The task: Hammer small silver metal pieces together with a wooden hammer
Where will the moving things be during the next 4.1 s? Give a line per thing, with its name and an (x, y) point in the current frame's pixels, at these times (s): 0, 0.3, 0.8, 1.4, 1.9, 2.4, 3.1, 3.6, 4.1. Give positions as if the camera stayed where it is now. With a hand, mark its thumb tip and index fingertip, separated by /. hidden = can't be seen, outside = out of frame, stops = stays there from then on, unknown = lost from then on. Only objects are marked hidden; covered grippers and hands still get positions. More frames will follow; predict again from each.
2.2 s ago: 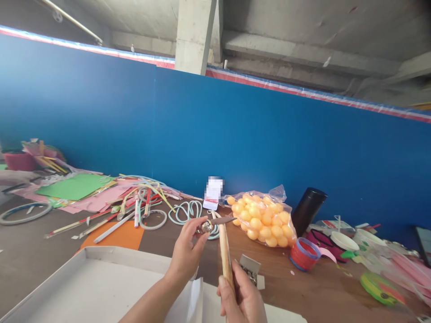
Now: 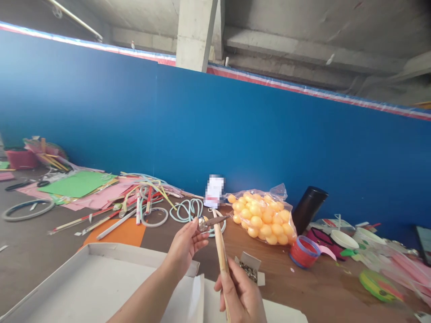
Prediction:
small wooden-handled hammer: (222, 255) (221, 255) (222, 256) (222, 256) (217, 257) (216, 259) (213, 260) (223, 269) (211, 287)
orange ball studded with silver tacks: (203, 223) (202, 223) (201, 223) (200, 223) (198, 223) (198, 221) (198, 221) (191, 221) (196, 221)
left hand: (198, 220)/(203, 222) (197, 219)/(204, 224) (195, 217)/(203, 224) (195, 218)/(202, 226) (194, 218)/(200, 225) (194, 219)/(199, 224) (193, 219)/(197, 223) (188, 218)/(193, 221) (192, 219)/(198, 222)
right hand: (225, 272)/(220, 256) (225, 272)/(220, 256) (223, 273)/(219, 257) (224, 272)/(219, 257) (220, 273)/(216, 257) (219, 274)/(215, 258) (218, 274)/(213, 259) (221, 272)/(216, 273) (222, 274)/(220, 286)

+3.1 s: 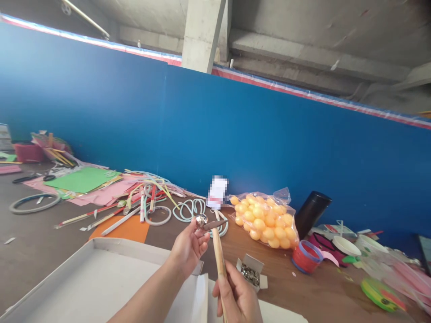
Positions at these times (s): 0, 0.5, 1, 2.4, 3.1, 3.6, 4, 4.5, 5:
small wooden-handled hammer: (220, 260) (230, 270) (220, 287) (222, 303) stops
orange ball studded with silver tacks: (202, 221) (195, 221) (200, 221) (210, 227) (211, 229) (214, 232) (220, 238) (229, 250) (231, 253)
silver thumbtack: hidden hidden hidden hidden hidden (247, 257) (244, 256) (234, 255) hidden
left hand: (197, 219)/(201, 223) (193, 218)/(197, 221) (197, 219)/(202, 222) (205, 224)/(212, 227) (207, 225)/(213, 229) (209, 229)/(214, 231) (215, 234)/(220, 232) (224, 244)/(231, 247) (227, 248)/(233, 250)
right hand: (222, 274)/(217, 259) (224, 272)/(220, 274) (225, 274)/(223, 286) (256, 269)/(254, 275) (254, 269)/(252, 273) (251, 257)/(248, 259) (247, 254)/(244, 257) (240, 255)/(236, 256) (238, 254)/(234, 254)

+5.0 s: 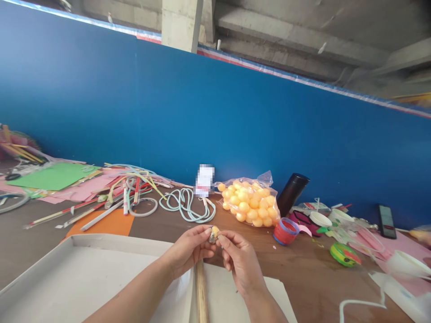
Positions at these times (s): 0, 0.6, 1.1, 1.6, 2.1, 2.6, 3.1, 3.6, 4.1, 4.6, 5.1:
small wooden-handled hammer: (201, 281) (201, 281) (201, 281) (201, 281) (201, 281) (201, 281) (201, 281) (201, 281) (195, 267) (198, 266) (207, 260)
orange ball studded with silver tacks: (214, 234) (214, 236) (215, 237) (214, 238) (214, 238) (214, 239) (215, 241) (208, 227) (196, 214) stops
left hand: (211, 231)/(216, 232) (212, 233)/(217, 233) (213, 233)/(217, 234) (214, 233)/(217, 235) (214, 234)/(216, 236) (214, 235)/(216, 236) (215, 236)/(217, 237) (205, 224)/(211, 226) (192, 213)/(195, 213) (190, 211)/(192, 211) (190, 211)/(192, 211)
right hand: (221, 235)/(218, 235) (221, 237)/(221, 240) (222, 237)/(222, 241) (222, 237)/(223, 242) (221, 238)/(223, 244) (220, 239)/(222, 238) (220, 239)/(222, 237) (225, 236)/(223, 242) (200, 282)/(201, 262) (208, 278)/(203, 264) (210, 261)/(205, 257)

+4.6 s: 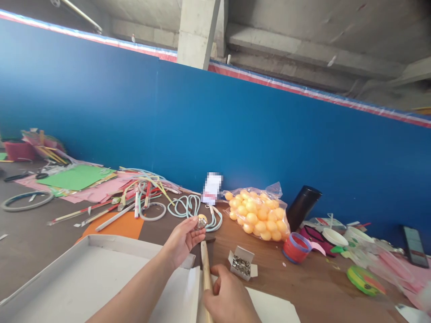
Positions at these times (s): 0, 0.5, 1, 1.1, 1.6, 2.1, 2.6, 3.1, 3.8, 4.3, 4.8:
small wooden-handled hammer: (207, 276) (217, 271) (226, 246) (223, 245) (220, 247) (219, 247) (215, 250) (215, 248) (215, 249) (219, 247) (214, 248)
right hand: (214, 291)/(209, 275) (217, 273)/(211, 269) (227, 259)/(228, 238) (226, 262)/(227, 239) (223, 264)/(224, 240) (223, 266)/(224, 241) (218, 272)/(219, 242) (220, 272)/(221, 243) (220, 273)/(220, 243) (224, 268)/(225, 242) (220, 272)/(221, 244)

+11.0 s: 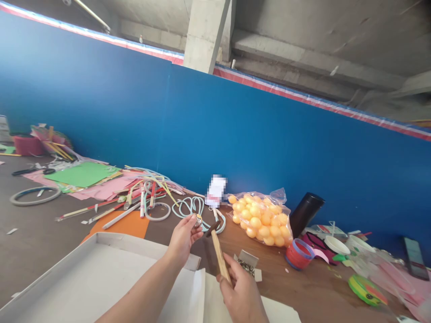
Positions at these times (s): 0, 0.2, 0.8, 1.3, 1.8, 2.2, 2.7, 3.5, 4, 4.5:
small wooden-handled hammer: (220, 259) (221, 259) (218, 275) (215, 278) (215, 279) (215, 279) (216, 285) stops
orange ball studded with silver tacks: (197, 220) (198, 220) (200, 221) (204, 220) (205, 222) (205, 220) (204, 221) (206, 224) (208, 224) (214, 230)
left hand: (196, 217)/(197, 217) (197, 217)/(197, 218) (198, 217)/(199, 217) (200, 216)/(203, 216) (204, 217)/(207, 219) (199, 214)/(208, 218) (201, 217)/(206, 217) (203, 218)/(209, 219) (205, 220)/(210, 219) (210, 226)/(216, 223)
right hand: (224, 274)/(221, 252) (224, 274)/(221, 252) (220, 279)/(218, 263) (220, 277)/(216, 272) (220, 280)/(216, 272) (221, 279)/(216, 272) (256, 254)/(251, 258) (249, 268)/(246, 272) (253, 253)/(249, 257) (243, 249)/(241, 258)

